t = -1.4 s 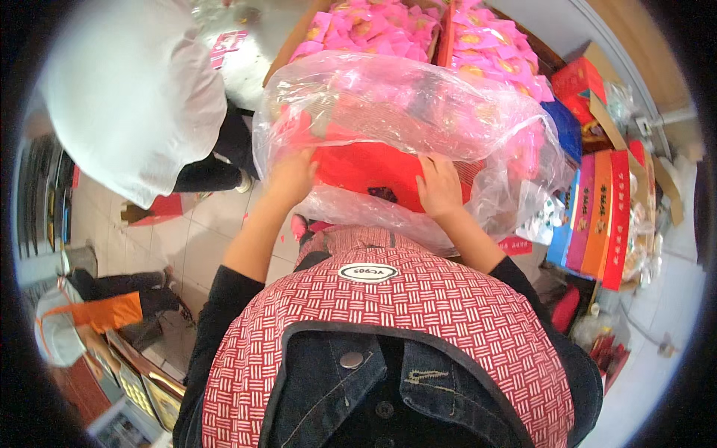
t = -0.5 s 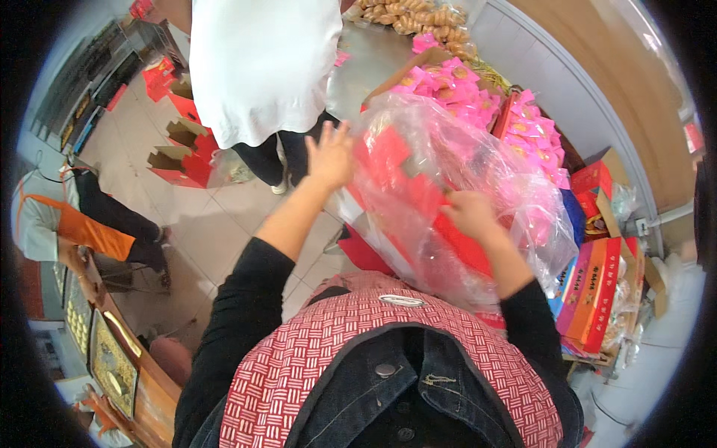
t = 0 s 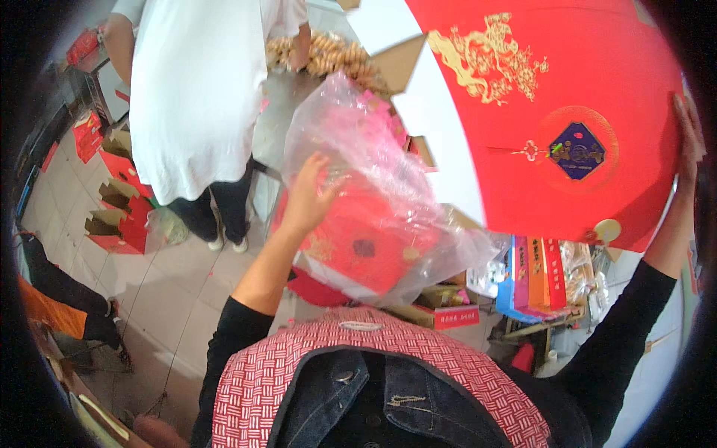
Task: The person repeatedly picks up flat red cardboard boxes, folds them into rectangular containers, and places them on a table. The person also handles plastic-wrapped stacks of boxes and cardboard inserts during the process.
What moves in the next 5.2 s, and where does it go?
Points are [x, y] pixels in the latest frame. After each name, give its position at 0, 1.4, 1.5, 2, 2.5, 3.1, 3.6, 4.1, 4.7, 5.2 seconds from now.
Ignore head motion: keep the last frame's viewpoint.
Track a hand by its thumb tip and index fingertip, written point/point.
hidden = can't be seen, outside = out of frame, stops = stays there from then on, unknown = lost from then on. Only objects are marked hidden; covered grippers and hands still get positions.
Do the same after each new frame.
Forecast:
clear plastic bag: [370, 202] [410, 218] stops
red cardboard gift box: hidden [434, 147] [433, 145] [443, 152] [437, 136] [452, 118] [536, 80] [447, 127] [455, 119] [434, 116]
left hand: [338, 185]/[323, 160] [339, 153]/[331, 144] [342, 162]/[333, 152] [336, 163]/[318, 141] [358, 94]/[334, 79] [490, 210]/[517, 175] [574, 144]/[574, 110] [418, 102]/[407, 104] [387, 65]/[371, 44] [378, 66]/[381, 51]

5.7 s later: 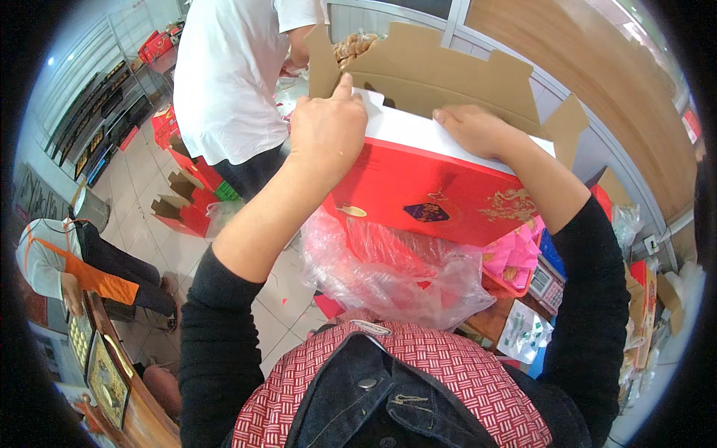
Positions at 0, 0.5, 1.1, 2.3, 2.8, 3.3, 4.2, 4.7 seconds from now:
red cardboard gift box: [437, 157] [432, 156] [447, 163] [426, 178] [424, 174] [439, 180] outside [446, 383]
left hand: [355, 113]/[350, 104] [247, 27]/[266, 29] [352, 128]/[365, 114] [369, 126]/[357, 103] [325, 141]/[343, 147] [315, 135]/[335, 129] [486, 402]/[489, 396] [401, 322]/[405, 323]
right hand: [439, 114]/[447, 123] [440, 112]/[452, 134] [562, 127]/[552, 116] [487, 161]/[494, 125] [538, 178]/[521, 178] [544, 165]/[527, 162] outside [429, 424]/[421, 422]

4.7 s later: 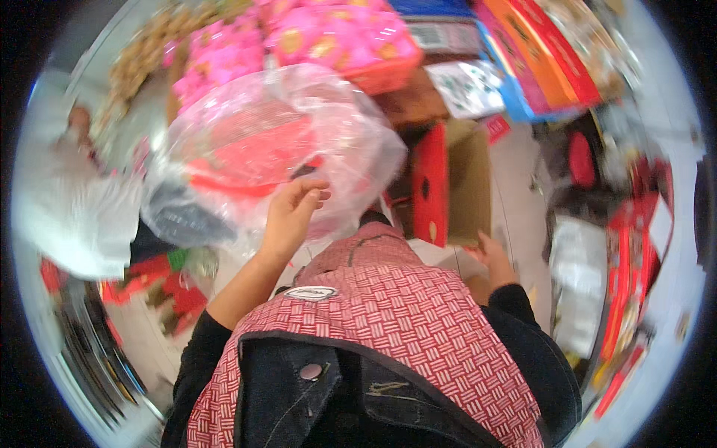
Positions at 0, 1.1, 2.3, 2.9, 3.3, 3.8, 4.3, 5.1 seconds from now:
clear plastic bag: [269, 157] [200, 177] [612, 425] stops
red cardboard gift box: hidden [234, 170] [115, 66] [119, 303] [159, 380] [219, 386] [267, 422] outside
metal bowl of flour: hidden hidden hidden [447, 446] [447, 446] [446, 445] outside outside
left hand: [312, 190]/[319, 186] [268, 231]/[258, 224] [88, 268]/[86, 247] [201, 443]/[179, 428] [311, 442]/[296, 431] [466, 422]/[456, 416] [462, 433]/[458, 423] [554, 401]/[552, 396]
right hand: [476, 230]/[470, 234] [235, 147]/[223, 138] unknown

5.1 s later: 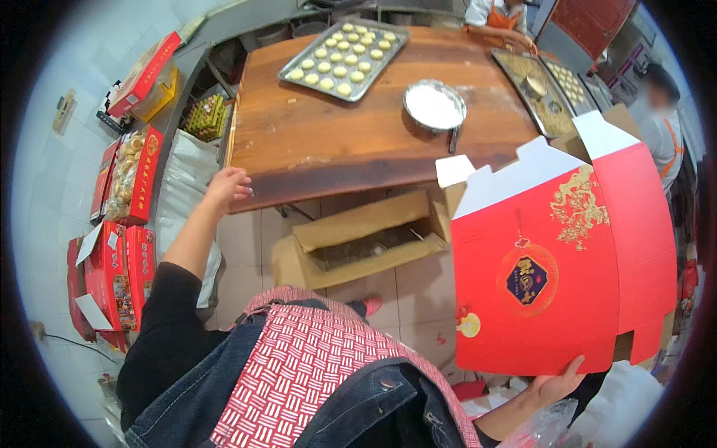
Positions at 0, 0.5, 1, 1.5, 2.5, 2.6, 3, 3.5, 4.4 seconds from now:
red cardboard gift box: [560, 252] [350, 79] [266, 136] [267, 134] [251, 100] [272, 115] [255, 130] [245, 133] [269, 120]
left hand: [245, 172]/[247, 175] [241, 129]/[246, 109] [216, 141]/[217, 130] [215, 123]/[217, 116] [194, 152]/[211, 122] [206, 133]/[210, 125] [191, 134]/[191, 124] [175, 127]/[198, 120] [218, 91]/[227, 109]
right hand: [581, 359]/[592, 347] [420, 225]/[431, 212] [401, 113]/[403, 118] [376, 133]/[382, 129] [197, 172]/[199, 140] [214, 173]/[212, 146] [360, 86]/[406, 89] [359, 112]/[408, 96] [314, 80]/[339, 62]

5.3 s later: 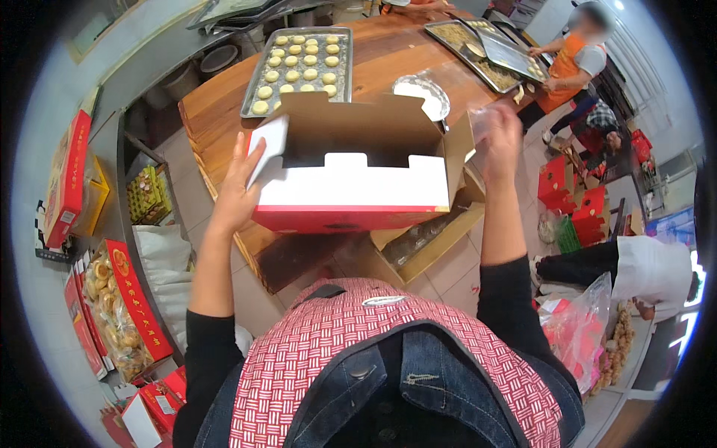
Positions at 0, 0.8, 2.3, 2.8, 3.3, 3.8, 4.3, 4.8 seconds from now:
clear plastic bag: [577, 330] [577, 330] [577, 330] [577, 330] [577, 330] [577, 330] [577, 330] [599, 340]
red cardboard gift box: [353, 168] [343, 182] [309, 166] [303, 197] [429, 229] [478, 258] [520, 249] [520, 249]
left hand: [254, 180]/[260, 143] [262, 156]/[269, 131] [221, 192]/[238, 174] [211, 189]/[237, 190] [320, 153]/[334, 132] [453, 263]/[454, 263] [511, 275]/[510, 275] [514, 284]/[513, 286]
right hand: [482, 118]/[493, 110] [420, 151]/[414, 145] [419, 149]/[395, 146] [400, 173]/[388, 184] [470, 314]/[469, 310] [487, 300]/[485, 301] [564, 332]/[563, 332] [568, 370]/[568, 371]

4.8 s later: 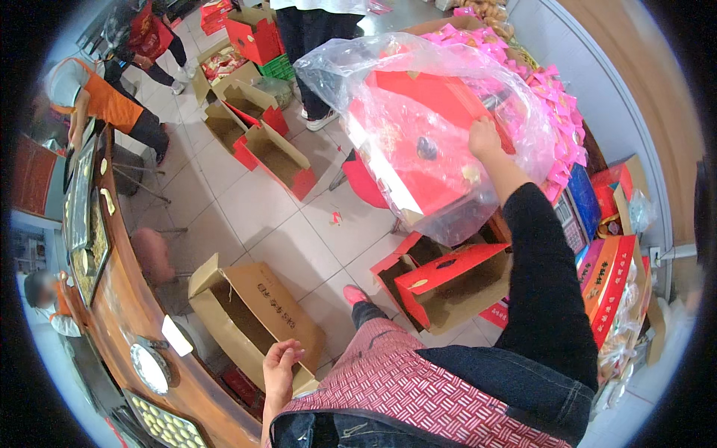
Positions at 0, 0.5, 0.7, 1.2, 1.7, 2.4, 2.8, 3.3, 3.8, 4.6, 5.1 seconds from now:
clear plastic bag: [431, 134] [417, 134] [415, 128] [427, 150] stops
red cardboard gift box: [426, 140] [416, 135] [413, 126] outside [26, 233] outside outside outside outside outside outside
left hand: [290, 350]/[294, 344] [300, 355]/[303, 349] [307, 356]/[310, 351] [336, 352]/[335, 345] [251, 438]/[238, 407] outside outside outside outside outside outside
right hand: [474, 131]/[476, 127] [451, 122]/[459, 119] [440, 108]/[447, 103] unknown

